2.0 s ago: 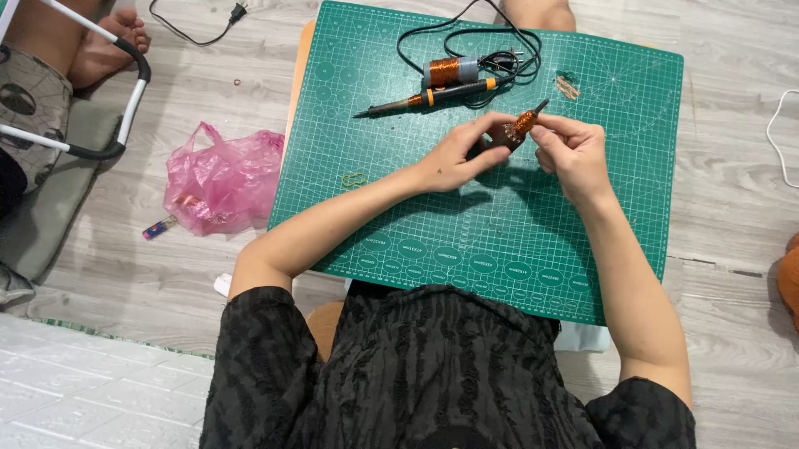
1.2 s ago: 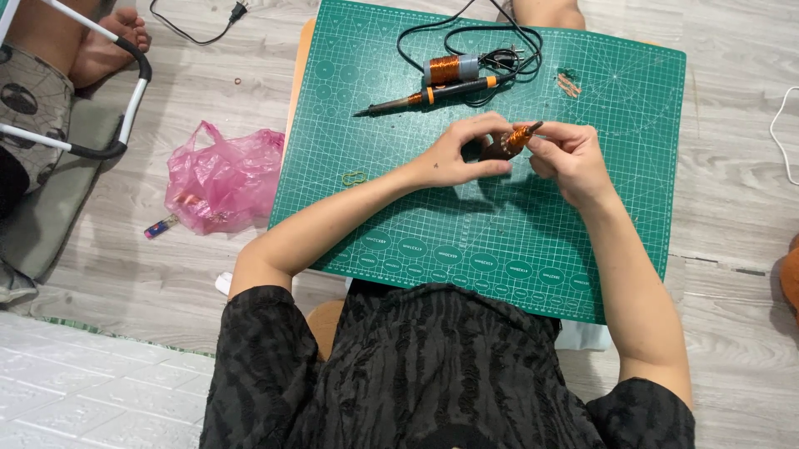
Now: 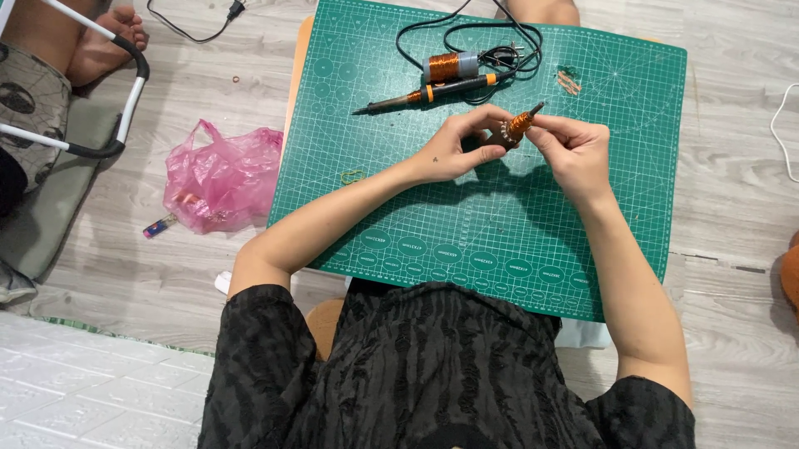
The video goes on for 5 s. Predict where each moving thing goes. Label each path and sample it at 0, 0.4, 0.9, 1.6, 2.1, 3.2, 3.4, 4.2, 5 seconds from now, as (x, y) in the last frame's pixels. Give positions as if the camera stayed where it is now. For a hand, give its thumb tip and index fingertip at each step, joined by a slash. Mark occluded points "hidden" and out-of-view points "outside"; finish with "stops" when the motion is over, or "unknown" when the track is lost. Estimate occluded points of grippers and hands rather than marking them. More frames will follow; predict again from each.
left hand: (509, 148)/(522, 119) (507, 163)/(518, 132) (499, 137)/(524, 122) (500, 143)/(517, 128) (506, 169)/(516, 141) (506, 156)/(509, 128) (504, 149)/(513, 128) (500, 140)/(521, 124) (503, 146)/(523, 127)
right hand: (529, 127)/(526, 113) (520, 137)/(517, 120) (526, 130)/(524, 115) (521, 133)/(519, 116) (515, 143)/(516, 126) (526, 131)/(521, 114) (528, 131)/(522, 113) (529, 131)/(518, 111) (530, 137)/(518, 118)

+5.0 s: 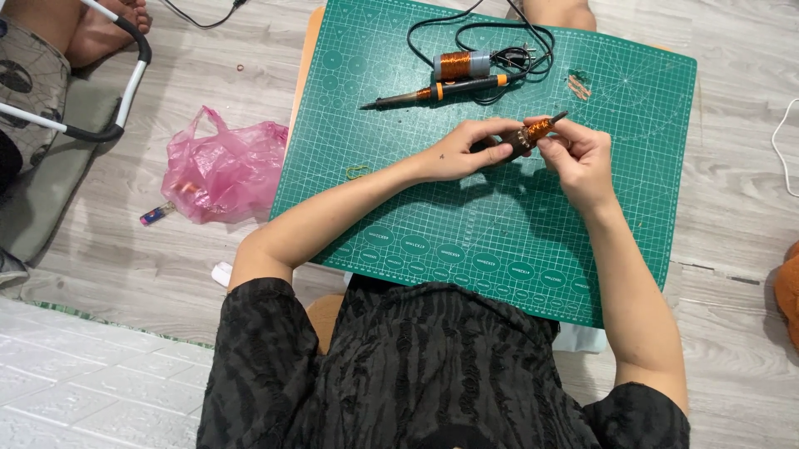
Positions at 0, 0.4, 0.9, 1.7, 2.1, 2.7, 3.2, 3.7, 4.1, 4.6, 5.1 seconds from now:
copper-wound motor armature: (512, 142) (510, 140) (513, 138) (505, 145) (504, 147) (505, 146) (505, 146) (506, 142) (508, 142) (494, 147) (491, 151)
left hand: (514, 147)/(536, 127) (518, 160)/(535, 129) (511, 142)/(537, 122) (519, 156)/(532, 107) (512, 158)/(529, 114) (511, 156)/(529, 114) (509, 155)/(531, 115) (514, 154)/(532, 109) (502, 144)/(529, 107) (504, 124)/(516, 123) (505, 119)/(516, 129)
right hand: (542, 138)/(531, 118) (531, 140)/(533, 124) (537, 134)/(531, 115) (534, 135)/(528, 121) (537, 137)/(530, 126) (539, 136)/(529, 116) (537, 137)/(527, 117) (531, 140)/(531, 117) (533, 131)/(528, 114) (524, 135)/(518, 139) (523, 133)/(533, 156)

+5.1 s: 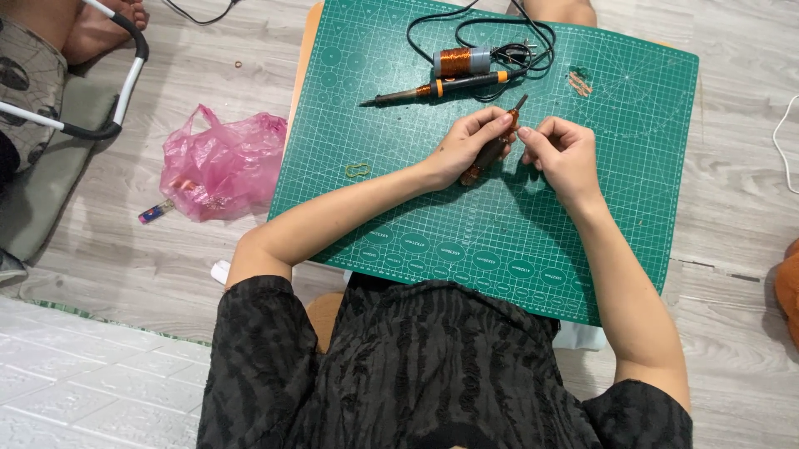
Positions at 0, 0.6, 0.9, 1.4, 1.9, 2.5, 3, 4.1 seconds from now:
left hand: (505, 116)/(516, 126) (504, 114)/(519, 121) (509, 122)/(520, 132) (508, 122)/(520, 129) (510, 121)/(519, 123) (509, 125)/(518, 123) (510, 126)/(518, 115) (508, 124)/(503, 113)
right hand: (523, 130)/(532, 153) (522, 127)/(535, 153) (524, 128)/(536, 152) (527, 127)/(533, 141) (527, 130)/(535, 127) (525, 130)/(533, 124) (524, 132)/(529, 120) (522, 141)/(511, 115)

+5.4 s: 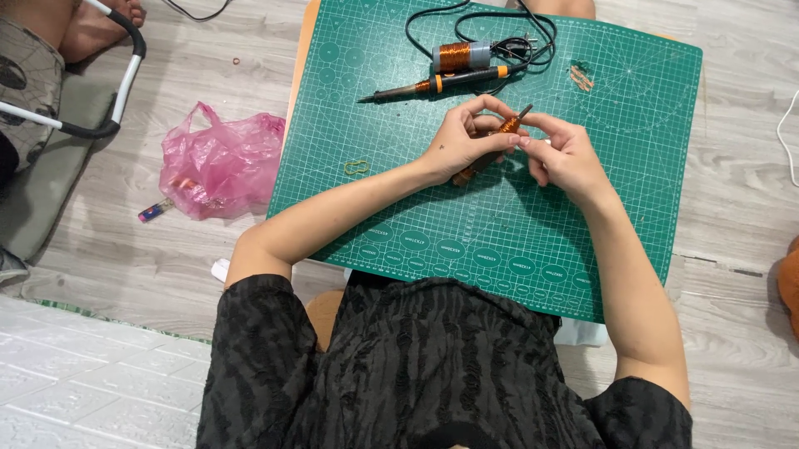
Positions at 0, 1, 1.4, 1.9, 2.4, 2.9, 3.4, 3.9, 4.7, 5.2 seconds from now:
copper-wound motor armature: (488, 151) (486, 155) (494, 148) (495, 141) (501, 140) stops
left hand: (517, 138)/(513, 116) (507, 133)/(507, 115) (514, 158)/(519, 122) (517, 142)/(523, 111) (508, 133)/(526, 111) (514, 143)/(529, 105) (510, 140)/(521, 116) (510, 136)/(524, 105) (511, 138)/(524, 106) (501, 122)/(521, 111)
right hand: (525, 141)/(511, 115) (520, 144)/(513, 121) (522, 137)/(522, 125) (532, 130)/(525, 118) (532, 130)/(525, 115) (532, 127)/(524, 115) (532, 130)/(527, 120) (535, 123)/(526, 115) (538, 123)/(529, 114) (538, 127)/(524, 104)

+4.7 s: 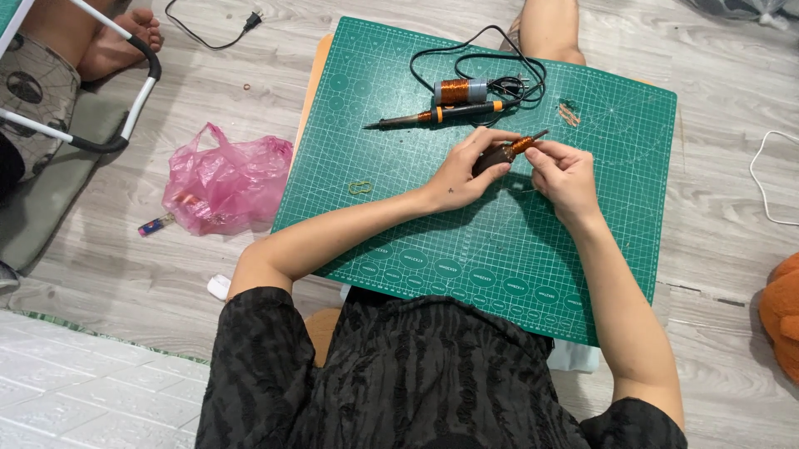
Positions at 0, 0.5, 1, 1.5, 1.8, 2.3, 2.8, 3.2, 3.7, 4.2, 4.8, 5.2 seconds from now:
left hand: (508, 163)/(520, 134) (499, 147)/(517, 139) (510, 163)/(522, 137) (501, 153)/(510, 145) (514, 176)/(512, 135) (510, 161)/(527, 131) (498, 151)/(526, 131) (496, 150)/(517, 114) (507, 167)/(520, 133) (502, 176)/(514, 131) (502, 181)/(510, 125) (506, 179)/(516, 133)
right hand: (533, 150)/(524, 141) (532, 154)/(520, 133) (530, 154)/(527, 141) (530, 151)/(521, 139) (532, 152)/(526, 142) (531, 153)/(520, 140) (527, 154)/(521, 132) (522, 155)/(516, 139) (523, 149)/(520, 143) (515, 163)/(505, 142) stops

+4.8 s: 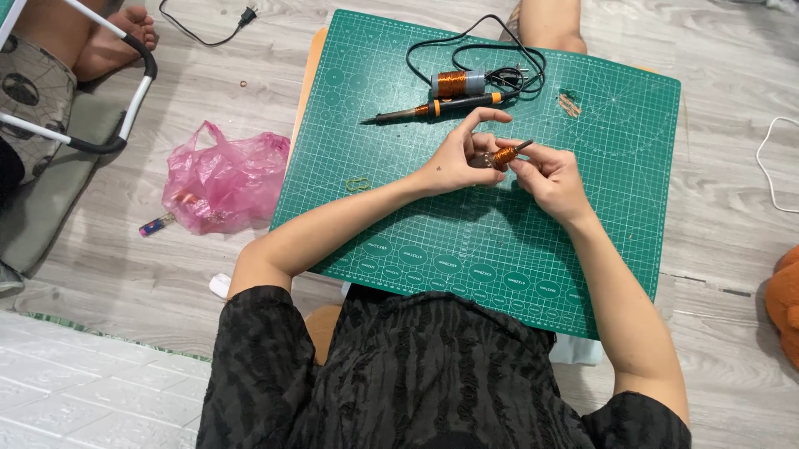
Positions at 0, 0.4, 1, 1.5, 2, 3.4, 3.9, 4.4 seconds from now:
copper-wound motor armature: (484, 162) (483, 161) (484, 155) (474, 155) (464, 147) (460, 141) stops
left hand: (500, 176)/(507, 118) (504, 174)/(513, 127) (504, 149)/(509, 132) (488, 123)/(498, 142) (473, 101)/(483, 119) (458, 94)/(473, 111) stops
right hand: (513, 160)/(499, 140) (510, 159)/(502, 142) (518, 147)/(505, 142) (529, 143)/(522, 160) (505, 165)/(513, 160) (528, 151)/(538, 121) (568, 135)/(587, 101) (512, 157)/(505, 153)

